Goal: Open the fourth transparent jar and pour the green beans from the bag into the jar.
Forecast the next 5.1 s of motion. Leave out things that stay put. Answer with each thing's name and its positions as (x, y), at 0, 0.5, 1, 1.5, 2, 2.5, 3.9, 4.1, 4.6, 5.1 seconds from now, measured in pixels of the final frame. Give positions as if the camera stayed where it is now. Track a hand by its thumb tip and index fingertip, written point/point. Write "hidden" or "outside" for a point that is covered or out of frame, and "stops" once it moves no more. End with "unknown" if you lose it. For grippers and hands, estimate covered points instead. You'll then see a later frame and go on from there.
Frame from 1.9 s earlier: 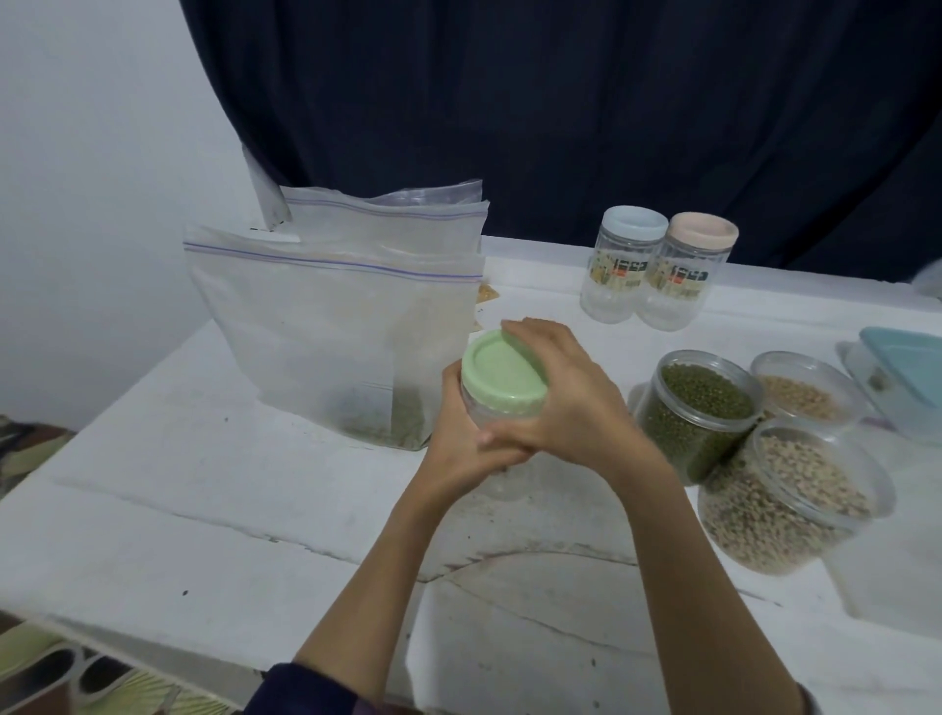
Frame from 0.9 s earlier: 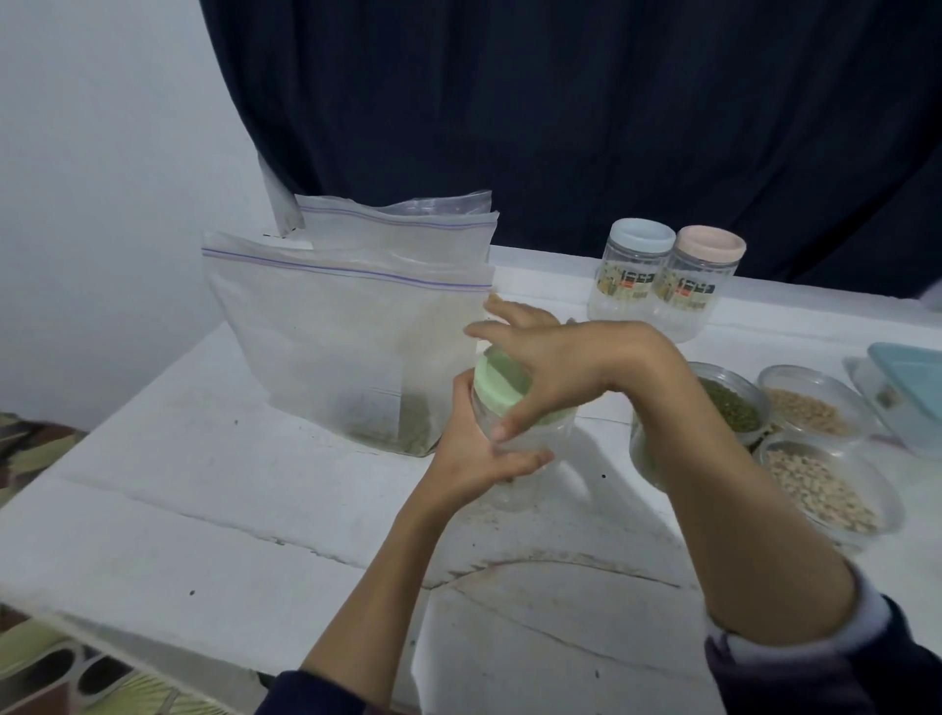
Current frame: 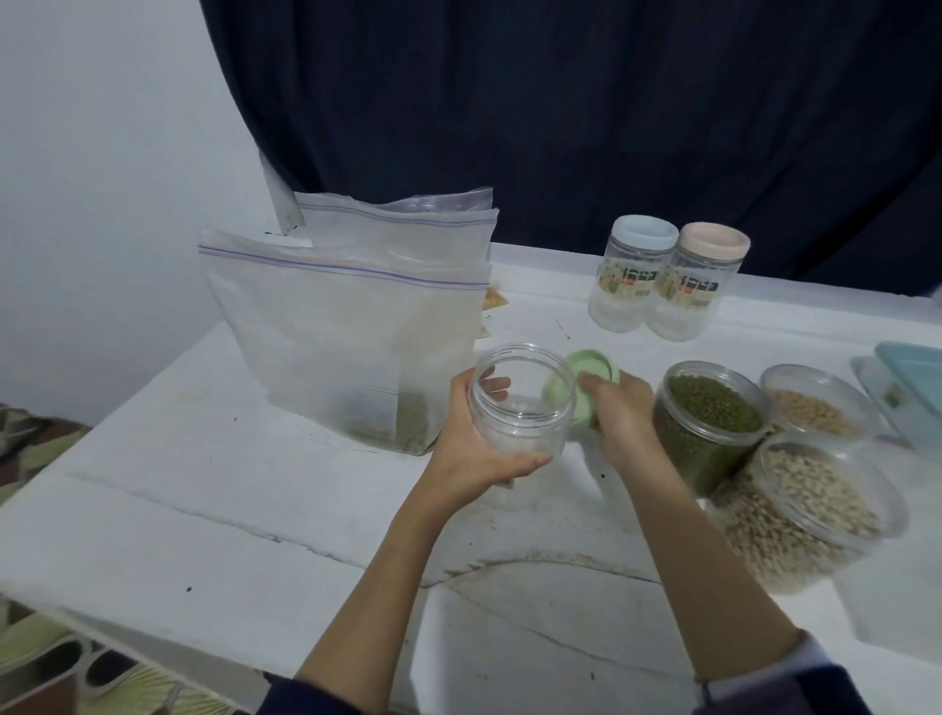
green jar lid: (583, 386) (573, 440) stops
zip bag of green beans: (355, 343) (355, 343) (355, 343) (336, 326) (246, 201) (306, 210) (306, 111) (308, 121) (314, 89) (335, 72)
left hand: (548, 457)/(494, 371) (556, 465)/(484, 362) (281, 366)/(269, 344) (242, 222)/(236, 222) (165, 244)/(228, 257) (171, 218)/(221, 208) outside outside outside outside
right hand: (583, 380)/(585, 376) (571, 421)/(583, 398) (510, 255)/(492, 253) (273, 264)/(312, 243) (247, 93)/(280, 110) (296, 85)/(330, 110) outside/(472, 7) (516, 16)/(482, 14) (573, 0)/(557, 28) outside/(590, 23)

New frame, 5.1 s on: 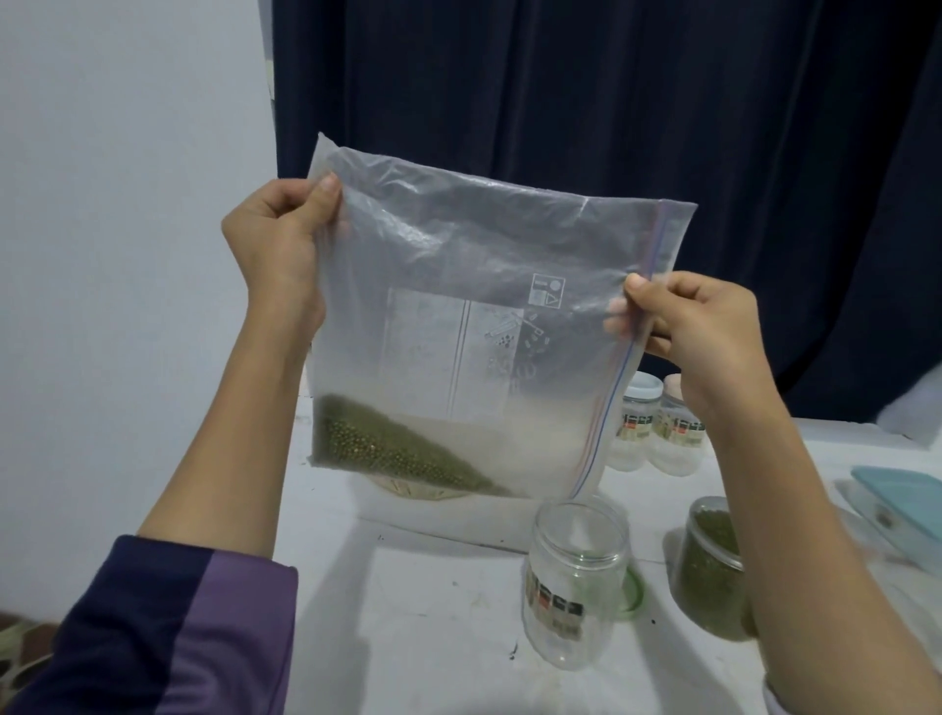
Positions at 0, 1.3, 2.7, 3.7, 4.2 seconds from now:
zip bag of green beans: (483, 330) (499, 347) (499, 340) (488, 337) (482, 335)
left hand: (336, 179)/(334, 199) (359, 179)/(358, 208) (364, 166)/(356, 195) (356, 172)/(350, 205) (348, 174)/(342, 203)
right hand: (629, 277)/(623, 293) (639, 322)/(636, 332) (633, 312)/(632, 330) (623, 309)/(615, 331) (619, 304)/(611, 321)

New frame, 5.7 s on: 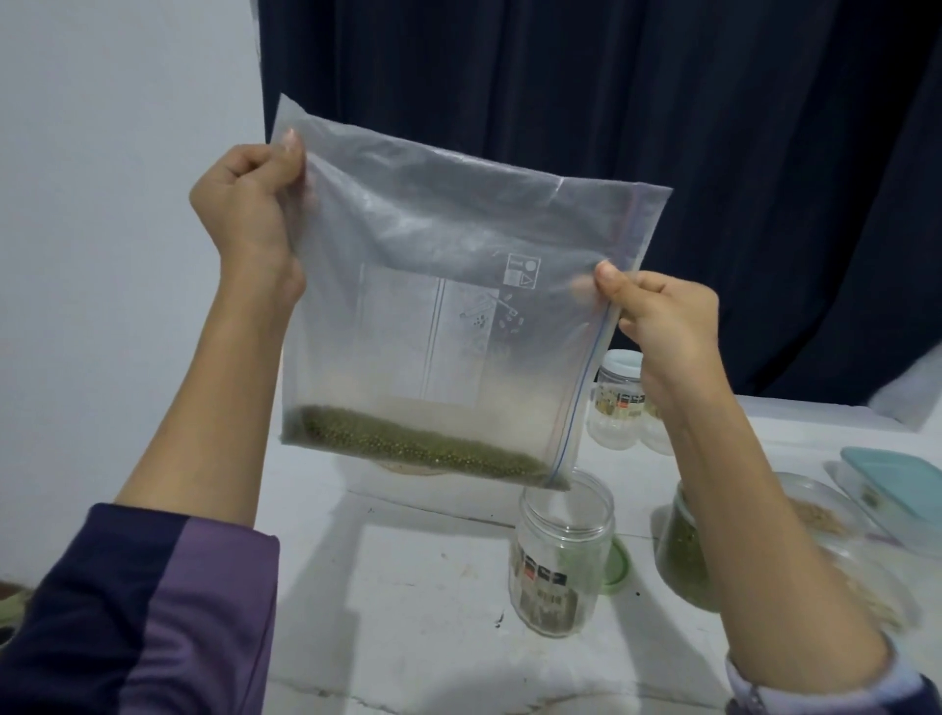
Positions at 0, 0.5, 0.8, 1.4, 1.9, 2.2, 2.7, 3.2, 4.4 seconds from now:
left hand: (307, 137)/(297, 170) (305, 144)/(295, 174) (307, 147)/(296, 180) (304, 145)/(292, 179) (302, 155)/(293, 185) (292, 145)/(279, 183) (299, 139)/(286, 197) (299, 127)/(298, 189) (285, 126)/(282, 188)
right hand: (592, 263)/(584, 280) (593, 259)/(584, 276) (590, 266)/(582, 279) (593, 268)/(582, 280) (593, 274)/(581, 288) (590, 271)/(578, 285) (586, 278)/(572, 295) (597, 287)/(584, 295) (598, 282)/(581, 298)

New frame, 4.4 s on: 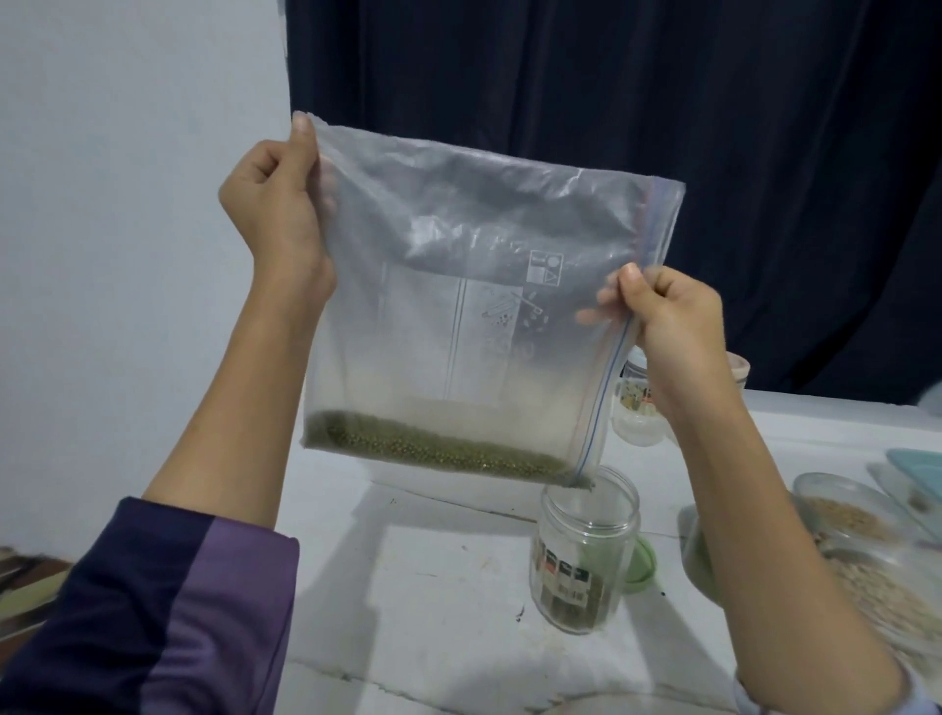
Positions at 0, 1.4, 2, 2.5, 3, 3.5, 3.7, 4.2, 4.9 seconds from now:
zip bag of green beans: (477, 308) (480, 320) (481, 323) (489, 322) (499, 324) (500, 325) (502, 323) (485, 324) (485, 327)
left hand: (308, 115)/(305, 177) (318, 127)/(298, 188) (325, 128)/(306, 190) (335, 126)/(315, 188) (344, 124)/(326, 188) (349, 120)/(330, 185) (348, 121)/(328, 186) (330, 124)/(312, 186) (326, 129)/(307, 191)
right hand: (626, 270)/(608, 287) (626, 279)/(608, 294) (629, 284)/(612, 302) (639, 285)/(623, 298) (646, 285)/(631, 298) (649, 288)/(630, 304) (654, 287)/(630, 301) (642, 286)/(619, 300) (643, 281)/(622, 300)

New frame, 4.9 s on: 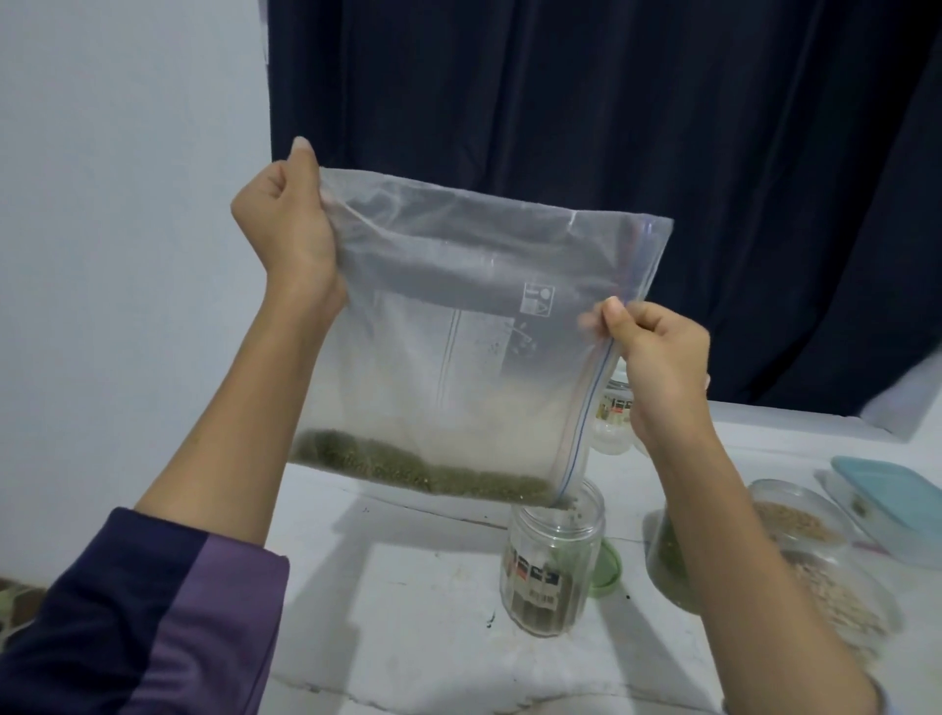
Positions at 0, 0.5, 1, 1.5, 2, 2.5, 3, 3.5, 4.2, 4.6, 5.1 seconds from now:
zip bag of green beans: (461, 339) (452, 344) (459, 339) (458, 342) (461, 343) (468, 345) (470, 345) (477, 344) (479, 363) (479, 351) (482, 341)
left hand: (309, 145)/(290, 205) (310, 152)/(291, 211) (301, 142)/(289, 206) (293, 144)/(274, 206) (300, 141)/(287, 207) (309, 141)/(297, 204) (326, 142)/(316, 206) (332, 143)/(320, 206) (381, 229)/(361, 230) (362, 270)/(367, 239) (353, 239)/(360, 255)
right hand: (609, 299)/(589, 316) (597, 306)/(577, 322) (612, 298)/(594, 324) (598, 301)/(583, 317) (601, 302)/(584, 334) (607, 308)/(582, 322) (608, 308)/(581, 322) (616, 311)/(598, 330) (610, 318)/(590, 329) (615, 315)/(596, 330) (624, 313)/(611, 330)

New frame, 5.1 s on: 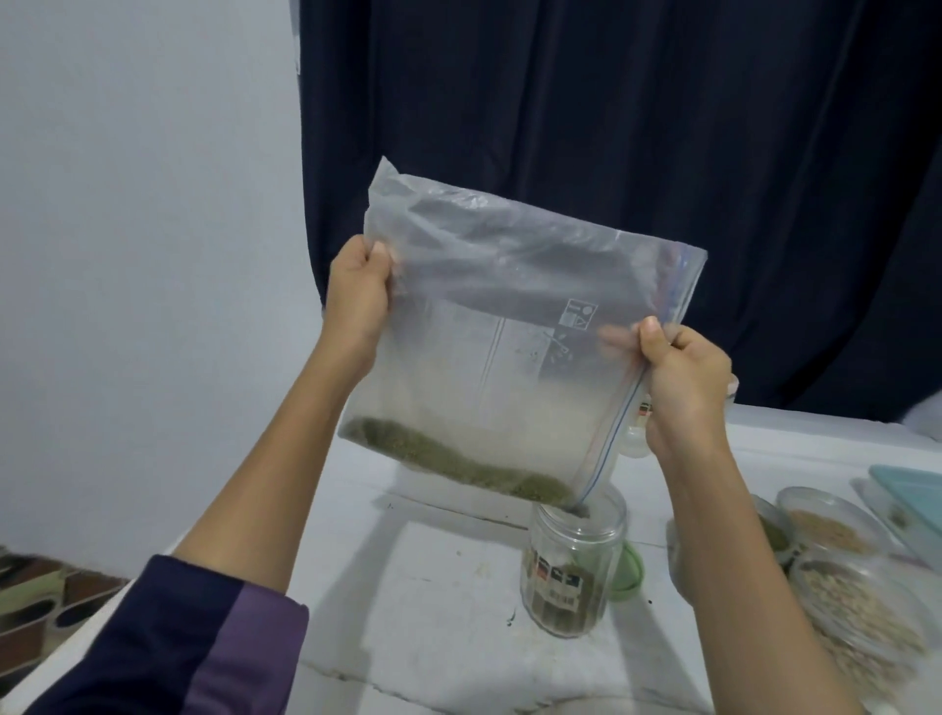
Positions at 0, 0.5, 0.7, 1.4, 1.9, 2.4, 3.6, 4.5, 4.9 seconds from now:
zip bag of green beans: (505, 345) (511, 341) (509, 340) (512, 341) (495, 339) (487, 338) (517, 335) (520, 330) (526, 330)
left hand: (380, 246)/(387, 262) (389, 219)/(403, 264) (385, 220)/(401, 266) (376, 224)/(396, 269) (353, 231)/(375, 271) (335, 227)/(359, 271) (380, 200)/(399, 249) (398, 187)/(413, 237) (408, 183)/(426, 233)
right hand: (648, 318)/(634, 335) (639, 316)/(623, 335) (635, 314)/(620, 334) (636, 309)/(621, 330) (618, 303)/(600, 325) (615, 299)/(594, 324) (647, 310)/(626, 332) (653, 318)/(631, 331) (659, 318)/(642, 334)

